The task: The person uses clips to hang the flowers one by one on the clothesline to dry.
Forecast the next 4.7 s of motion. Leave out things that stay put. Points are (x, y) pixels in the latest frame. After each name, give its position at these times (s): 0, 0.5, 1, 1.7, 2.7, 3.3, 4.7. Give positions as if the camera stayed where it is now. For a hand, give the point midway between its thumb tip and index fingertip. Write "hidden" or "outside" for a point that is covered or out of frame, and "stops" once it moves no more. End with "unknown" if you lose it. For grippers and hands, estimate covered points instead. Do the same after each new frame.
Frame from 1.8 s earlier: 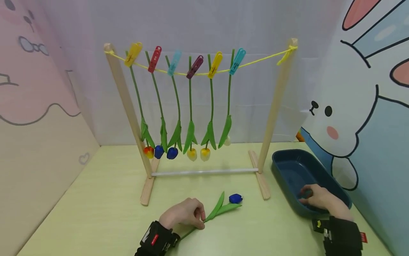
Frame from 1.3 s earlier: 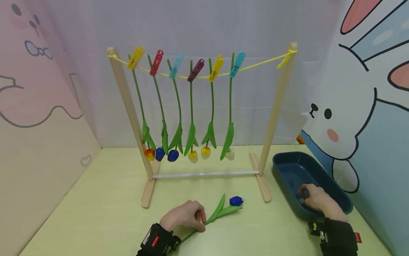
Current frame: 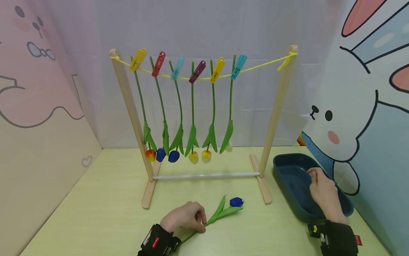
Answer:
blue tulip: (208, 223) (208, 223) (208, 223) (207, 200) (210, 175) (219, 153) hidden
light blue clothespin: (312, 176) (315, 173) (306, 163) (300, 166) (307, 148) (299, 112) hidden
left hand: (204, 229) (204, 229) (204, 229) (203, 201) (204, 175) (226, 153) unknown
right hand: (311, 172) (316, 173) (302, 160) (297, 161) (308, 143) (306, 101) unknown

